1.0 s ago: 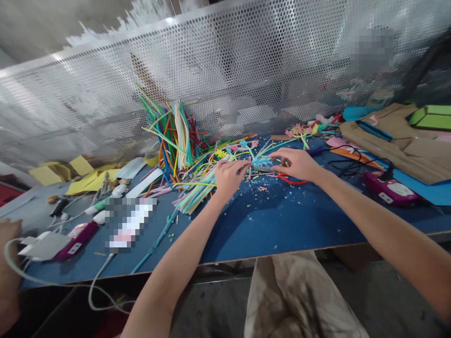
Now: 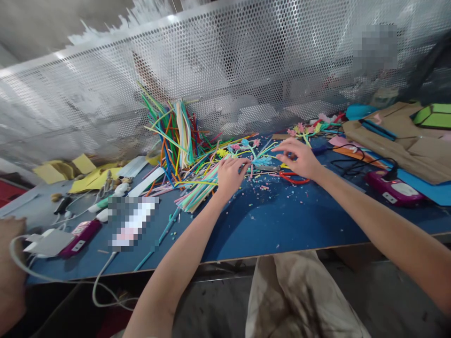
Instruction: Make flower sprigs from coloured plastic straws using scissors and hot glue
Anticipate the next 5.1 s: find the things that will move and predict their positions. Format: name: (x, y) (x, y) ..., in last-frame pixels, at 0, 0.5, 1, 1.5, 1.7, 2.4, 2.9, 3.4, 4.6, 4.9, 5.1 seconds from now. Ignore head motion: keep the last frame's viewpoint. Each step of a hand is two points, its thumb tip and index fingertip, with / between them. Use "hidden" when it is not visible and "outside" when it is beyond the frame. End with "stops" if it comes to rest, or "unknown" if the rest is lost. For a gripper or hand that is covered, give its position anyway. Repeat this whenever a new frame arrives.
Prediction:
blue flower sprig with green stem: (262, 161) (263, 165) (262, 166) (264, 166) (264, 167) (264, 170) (264, 170) (264, 169) (262, 160) (263, 162) (264, 165)
left hand: (250, 165)/(251, 163) (252, 167)/(253, 165) (253, 167)/(254, 165) (254, 168)/(256, 165) (254, 169)/(256, 166) (258, 172)/(257, 170) (258, 172)/(258, 171) (258, 171)/(258, 170) (251, 165)/(252, 164) (254, 166)/(253, 165) (256, 167)/(256, 165)
right hand: (279, 157)/(273, 153) (277, 157)/(275, 158) (270, 164)/(268, 165) (271, 170)/(269, 165) (271, 169)/(269, 165) (271, 172)/(270, 171) (271, 173)/(270, 174) (268, 166)/(270, 167) (276, 158)/(278, 158) (274, 160)/(272, 157) (271, 164)/(270, 162)

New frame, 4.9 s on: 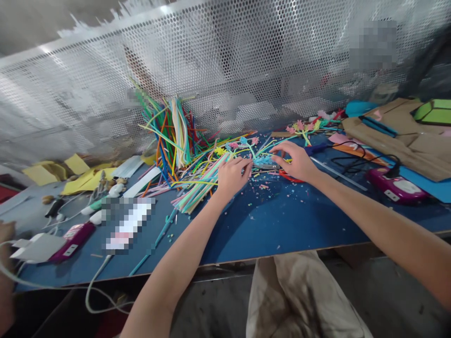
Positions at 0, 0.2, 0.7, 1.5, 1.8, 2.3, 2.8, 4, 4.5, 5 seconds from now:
right hand: (274, 158)/(271, 155) (271, 162)/(269, 160) (271, 162)/(270, 162) (268, 162)/(269, 163) (270, 161)/(270, 162) (277, 151)/(277, 152) (274, 156)/(272, 156) (273, 160)/(271, 160) (274, 165)/(269, 164) (273, 166)/(273, 166)

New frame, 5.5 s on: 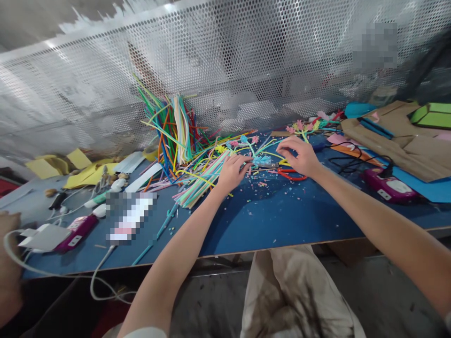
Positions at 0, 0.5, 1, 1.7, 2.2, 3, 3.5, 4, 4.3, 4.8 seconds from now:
blue flower sprig with green stem: (261, 161) (262, 162) (262, 163) (264, 166) (265, 166) (265, 169) stops
left hand: (252, 165)/(252, 161) (253, 165)/(252, 162) (252, 166)/(253, 162) (254, 167)/(255, 164) (254, 167)/(256, 164) (256, 172)/(259, 168) stops
right hand: (281, 152)/(277, 153) (273, 163)/(268, 159) (283, 145)/(282, 147) (272, 163)/(271, 164) (276, 150)/(276, 151) (265, 171)/(266, 170) (267, 169)/(269, 168) (271, 162)/(273, 163) (268, 168)/(268, 168) (269, 167)/(269, 167)

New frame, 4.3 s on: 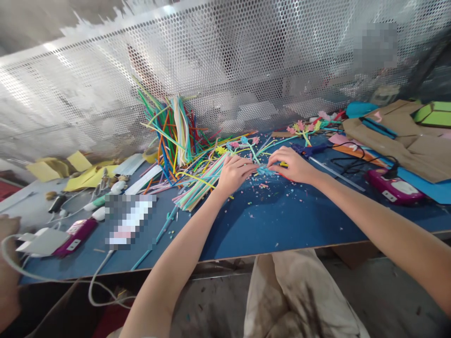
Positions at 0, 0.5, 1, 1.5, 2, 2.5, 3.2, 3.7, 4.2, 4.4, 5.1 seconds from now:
blue flower sprig with green stem: (266, 170) (266, 171) (265, 169) (268, 169) (266, 168) (263, 165) (263, 162) (265, 159) (265, 160) (266, 158) (267, 154)
left hand: (255, 171)/(259, 167) (256, 172)/(259, 168) (252, 170)/(257, 168) (253, 171)/(259, 169) (256, 171)/(260, 166) (256, 167)/(256, 164) (256, 165)/(257, 163) (258, 164)/(260, 162) (260, 164)/(261, 164) (260, 164)/(260, 164) (255, 164)/(254, 164)
right hand: (269, 170)/(269, 169) (270, 168)/(271, 169) (279, 152)/(278, 153) (269, 164)/(269, 164) (266, 168)/(268, 167) (268, 165)/(268, 165) (269, 162)/(268, 160) (269, 161)/(270, 160) (267, 162)/(269, 162) (268, 161)/(269, 161) (283, 153)/(282, 152)

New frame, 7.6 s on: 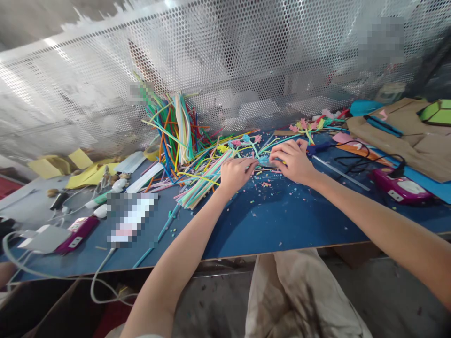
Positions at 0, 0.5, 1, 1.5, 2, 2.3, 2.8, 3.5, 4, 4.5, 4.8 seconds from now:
blue flower sprig with green stem: (264, 161) (263, 158) (263, 161) (264, 161) (259, 153) (257, 151) (260, 149) (268, 149) (275, 149) (262, 145) (253, 141)
left hand: (257, 164)/(256, 162) (252, 161)/(252, 159) (254, 163)/(255, 160) (255, 164)/(257, 162) (248, 158)/(248, 157) (245, 156)/(246, 157) (248, 156)/(248, 156) (255, 158)/(256, 156) (261, 159)/(265, 161) (249, 155)/(252, 154) (238, 154)/(242, 147)
right hand: (271, 161)/(272, 161) (276, 154)/(276, 155) (272, 160)/(272, 161) (273, 160)/(273, 162) (286, 146)/(286, 148) (283, 148)/(284, 151) (274, 156)/(274, 158) (269, 159)/(270, 160) (266, 161)/(263, 162) (267, 161)/(266, 165) (276, 173)/(274, 178)

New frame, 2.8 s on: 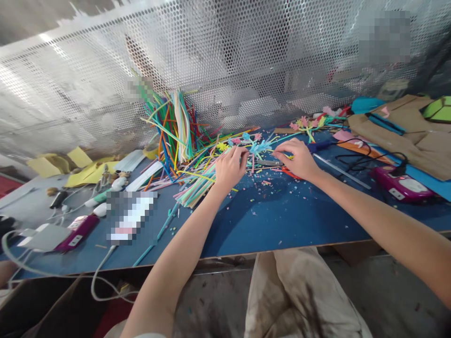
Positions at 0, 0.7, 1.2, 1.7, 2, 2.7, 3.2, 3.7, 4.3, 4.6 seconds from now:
blue flower sprig with green stem: (260, 147) (268, 147) (275, 148) (262, 143) (252, 139) (267, 147) (263, 149) (261, 149) (257, 147) (257, 146)
left hand: (248, 154)/(247, 154) (255, 156)/(256, 154) (261, 157)/(265, 160) (249, 154)/(251, 152) (238, 153)/(241, 145) (250, 157)/(255, 150) (248, 157)/(252, 153) (251, 157)/(252, 154) (247, 155)/(248, 153) (247, 155)/(248, 154)
right hand: (274, 154)/(274, 156) (269, 157)/(270, 158) (266, 160)/(263, 160) (267, 159)/(266, 164) (276, 171)/(274, 176) (281, 165)/(278, 168) (283, 163)/(282, 164) (279, 163)/(281, 164) (279, 161)/(277, 160) (279, 160)/(277, 162)

